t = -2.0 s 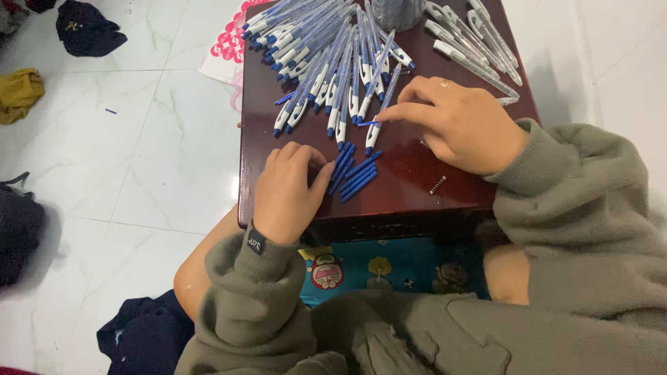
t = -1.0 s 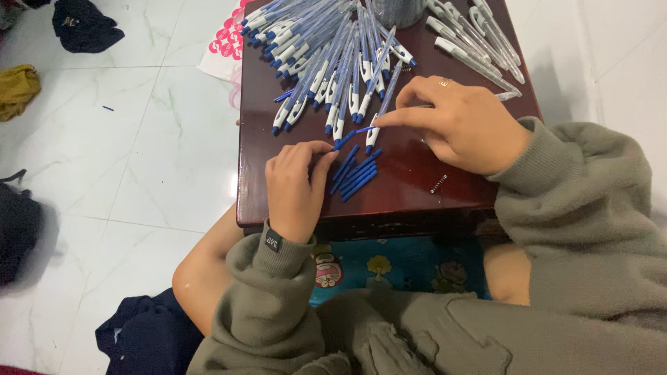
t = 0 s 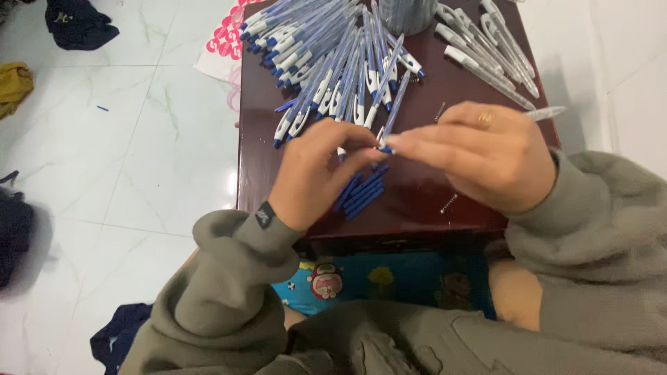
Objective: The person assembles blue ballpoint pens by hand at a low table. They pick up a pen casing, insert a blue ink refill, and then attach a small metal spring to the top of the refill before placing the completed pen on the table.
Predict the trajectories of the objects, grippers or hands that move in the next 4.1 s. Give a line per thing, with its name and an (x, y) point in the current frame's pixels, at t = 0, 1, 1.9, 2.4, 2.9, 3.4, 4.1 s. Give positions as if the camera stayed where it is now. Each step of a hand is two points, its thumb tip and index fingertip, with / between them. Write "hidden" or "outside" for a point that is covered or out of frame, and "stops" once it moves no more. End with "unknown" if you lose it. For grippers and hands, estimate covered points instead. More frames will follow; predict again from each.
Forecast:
clear pen casing with white clip: (474, 127) (455, 99) (309, 19) (297, 44) hidden hidden hidden
clear pen casing with white clip: (488, 78) (488, 78) (488, 78) (488, 78) (488, 78) (480, 82) (477, 56)
small metal spring: (440, 110) (440, 110) (440, 110) (440, 110) (440, 110) (441, 120) (437, 63)
left hand: (379, 153)/(372, 147) (380, 120)/(387, 85) (297, 43)/(288, 50) (302, 74)/(294, 66) (394, 123)/(387, 120) (434, 122)/(433, 112) (427, 59)/(431, 59)
right hand: (436, 145)/(396, 140) (410, 118)/(395, 81) unknown

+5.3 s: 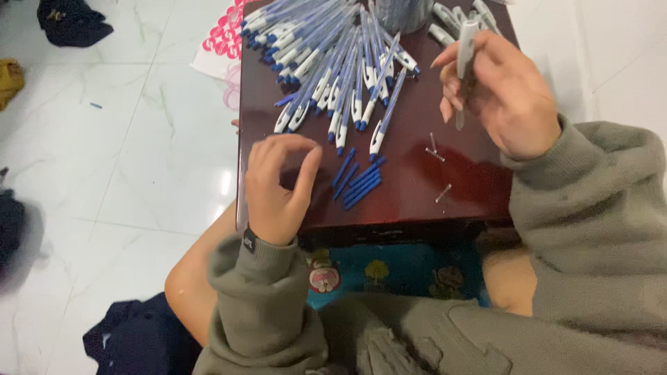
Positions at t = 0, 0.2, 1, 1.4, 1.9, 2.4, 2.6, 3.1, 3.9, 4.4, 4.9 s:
clear pen casing with white clip: (464, 73) (464, 110) (580, 171) (510, 127) (444, 130) (393, 136) (404, 143) (435, 122) (426, 128) (416, 136) (420, 135)
short blue plastic tube: hidden hidden hidden hidden (340, 157) (340, 157) (341, 157) (343, 157) (334, 142) stops
blue ink refill: (286, 100) (286, 100) (281, 107) (280, 110) (337, 144) (336, 147) (346, 154) (371, 115) (364, 124) (361, 129) (362, 136)
left hand: (314, 150)/(317, 153) (333, 171)/(324, 165) (292, 92)/(285, 91) (274, 112)/(267, 117) (305, 160)/(297, 163) (307, 157)/(300, 158) (343, 159)/(327, 152) (326, 162)/(319, 167) (318, 156)/(314, 160) stops
right hand: (476, 54)/(442, 62) (482, 52)/(453, 97) (509, 45)/(464, 103) (447, 64)/(436, 87) (391, 114)/(378, 104) (378, 132)/(364, 125) (387, 139)/(358, 143) (409, 112)/(387, 111) (405, 109)/(380, 117) (392, 119)/(375, 122) (398, 126)/(375, 129)

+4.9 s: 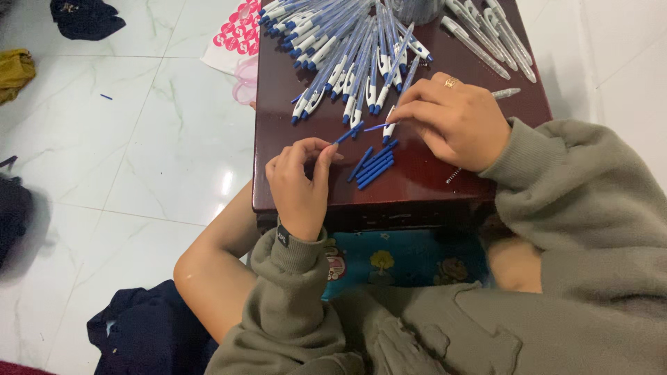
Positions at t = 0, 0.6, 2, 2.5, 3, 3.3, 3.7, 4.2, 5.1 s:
clear pen casing with white clip: (459, 106) (459, 104) (464, 101) (465, 104) (461, 105) (482, 88) (509, 70) (510, 72) (438, 74)
short blue plastic tube: (349, 133) (349, 133) (349, 134) (346, 136) (380, 136) hidden hidden hidden hidden
left hand: (333, 148)/(328, 152) (333, 148)/(328, 152) (332, 149)/(328, 152) (331, 149)/(328, 152) (364, 147)/(361, 139) (412, 118)/(385, 117) (430, 90)/(417, 106) (426, 87)/(415, 127) (378, 85)/(373, 83)
right hand: (415, 117)/(392, 119) (416, 108)/(394, 112) (430, 108)/(395, 109) (427, 106)/(394, 113) (409, 128)/(395, 102) (432, 107)/(422, 84) (447, 84)/(445, 60) (449, 89)/(437, 82) (413, 108)/(403, 60)

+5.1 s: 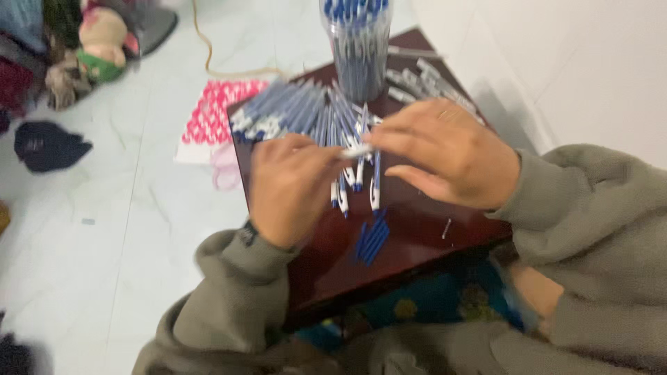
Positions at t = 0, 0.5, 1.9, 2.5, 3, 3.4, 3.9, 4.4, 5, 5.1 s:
clear pen casing with white clip: (401, 141) (307, 95) hidden hidden hidden hidden hidden hidden hidden hidden
clear pen casing with white clip: (417, 52) (430, 35) (459, 131) (453, 126) (444, 132) (417, 153) (428, 128) (428, 132) (420, 146) (421, 147)
blue ink refill: hidden hidden (284, 172) (284, 172) (284, 172) hidden hidden hidden (268, 163) (309, 160)
small metal spring: (428, 184) (428, 184) (407, 136) (406, 135) (400, 138) hidden hidden hidden hidden hidden
left hand: (350, 160)/(345, 158) (287, 104)/(277, 102) (398, 143)/(394, 135) (395, 144)/(401, 135) (393, 143)/(397, 139) (379, 152)/(384, 145) (333, 133)/(326, 130) (264, 180)/(266, 185) (240, 189)/(228, 192) (269, 174)/(266, 187)
right hand: (387, 171)/(369, 139) (446, 53)/(460, 41) (435, 135)/(417, 132) (429, 132)/(416, 125) (424, 138)/(410, 134) (403, 160)/(386, 153) (424, 122)/(406, 124) (425, 125)/(405, 132) (404, 153)/(385, 139) (402, 152)/(381, 142)

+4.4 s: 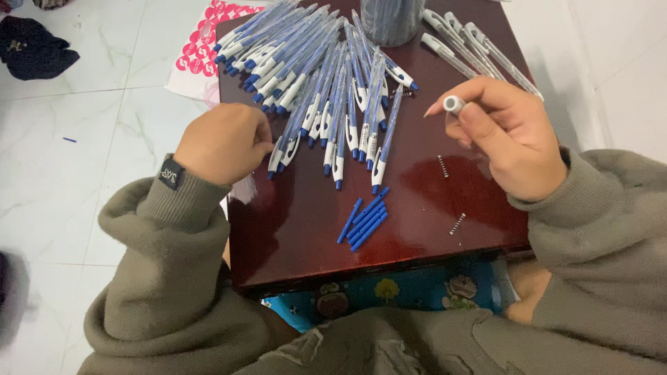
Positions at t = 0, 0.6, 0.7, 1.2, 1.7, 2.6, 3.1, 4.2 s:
clear pen casing with white clip: (467, 117) (452, 133) (453, 134) (461, 141) (481, 133) (471, 137) (472, 135) (488, 126)
short blue plastic tube: hidden hidden hidden (353, 220) (353, 220) (355, 194) (351, 189) (357, 151)
blue ink refill: hidden (268, 127) (313, 131) (359, 146) (369, 141) (381, 144) (380, 144) (391, 142)
left hand: (262, 145)/(264, 151) (230, 155)/(215, 157) (262, 143)/(257, 158) (287, 138)/(282, 174) (322, 130)/(324, 152) (338, 220)/(320, 222) (331, 199)/(320, 201) (339, 164)/(327, 163)
right hand: (464, 106)/(436, 111) (429, 138)/(408, 117) (428, 137)/(403, 120) (423, 146)/(396, 136) (460, 135)/(392, 136) (436, 141)/(403, 141) (434, 142)/(401, 140) (461, 132)/(410, 135)

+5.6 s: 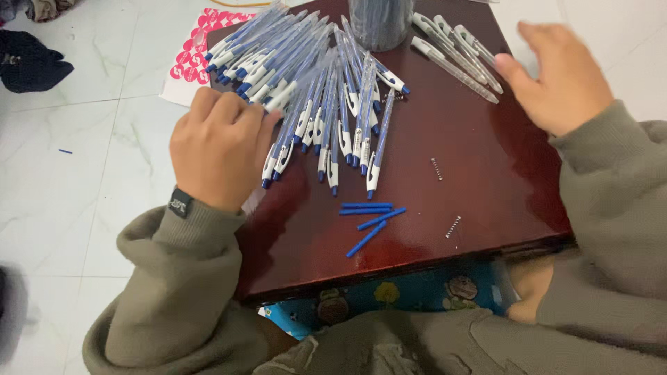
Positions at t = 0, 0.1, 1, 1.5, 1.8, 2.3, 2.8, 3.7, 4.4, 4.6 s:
clear pen casing with white clip: (487, 56) (488, 59) (502, 84) (487, 100) (487, 98) (474, 116) (475, 112) (462, 120) (464, 126) (472, 123)
blue ink refill: hidden hidden hidden hidden hidden hidden hidden (285, 143) (342, 131) (337, 132)
small metal spring: (437, 169) (437, 169) (415, 117) (404, 107) (401, 108) hidden hidden hidden hidden hidden
left hand: (278, 106)/(253, 128) (281, 120)/(259, 134) (408, 128)/(411, 116) (389, 120)/(402, 104) (388, 117)/(400, 103) (395, 138)/(389, 129) (288, 131)/(284, 130) (275, 137)/(267, 144) (283, 154)/(272, 158) (272, 152)/(262, 157)
right hand: (500, 56)/(520, 23) (488, 63)/(502, 42) (473, 71)/(469, 81) (449, 97)/(449, 86) (441, 101)/(450, 82) (427, 124)/(430, 102) (449, 109)/(435, 95) (439, 119)/(425, 109) (439, 119)/(408, 109) (440, 117)/(412, 108)

